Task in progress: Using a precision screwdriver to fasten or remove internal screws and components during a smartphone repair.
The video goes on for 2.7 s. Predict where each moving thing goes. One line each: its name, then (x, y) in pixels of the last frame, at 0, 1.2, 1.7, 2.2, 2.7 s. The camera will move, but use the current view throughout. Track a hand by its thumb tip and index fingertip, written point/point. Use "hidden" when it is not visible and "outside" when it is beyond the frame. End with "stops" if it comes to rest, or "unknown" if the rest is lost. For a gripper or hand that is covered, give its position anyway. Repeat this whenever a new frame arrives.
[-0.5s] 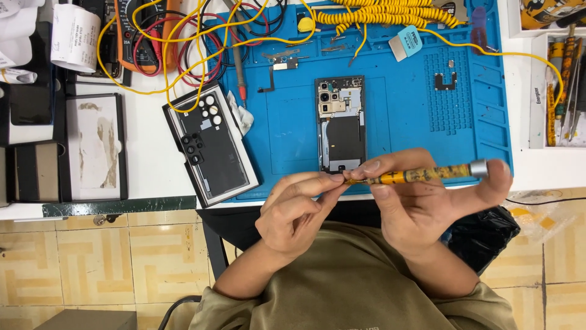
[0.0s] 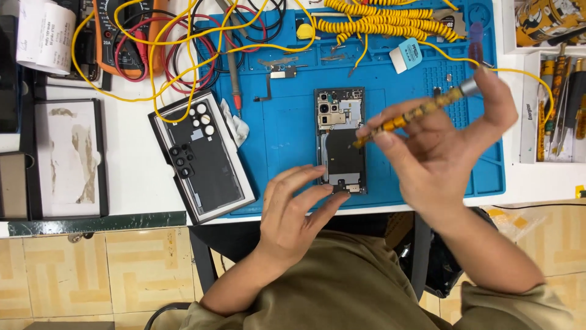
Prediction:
yellow precision screwdriver: (417, 113) (329, 81) (330, 82) (334, 86) (338, 85)
left hand: (346, 198)/(329, 188) (343, 191)/(341, 179) (344, 195)/(340, 184) (319, 218)/(315, 206) (188, 189)/(164, 159)
right hand: (378, 130)/(468, 80) (333, 98)/(338, 65) (327, 94)/(336, 65) (333, 95)/(343, 72) (333, 96)/(346, 70)

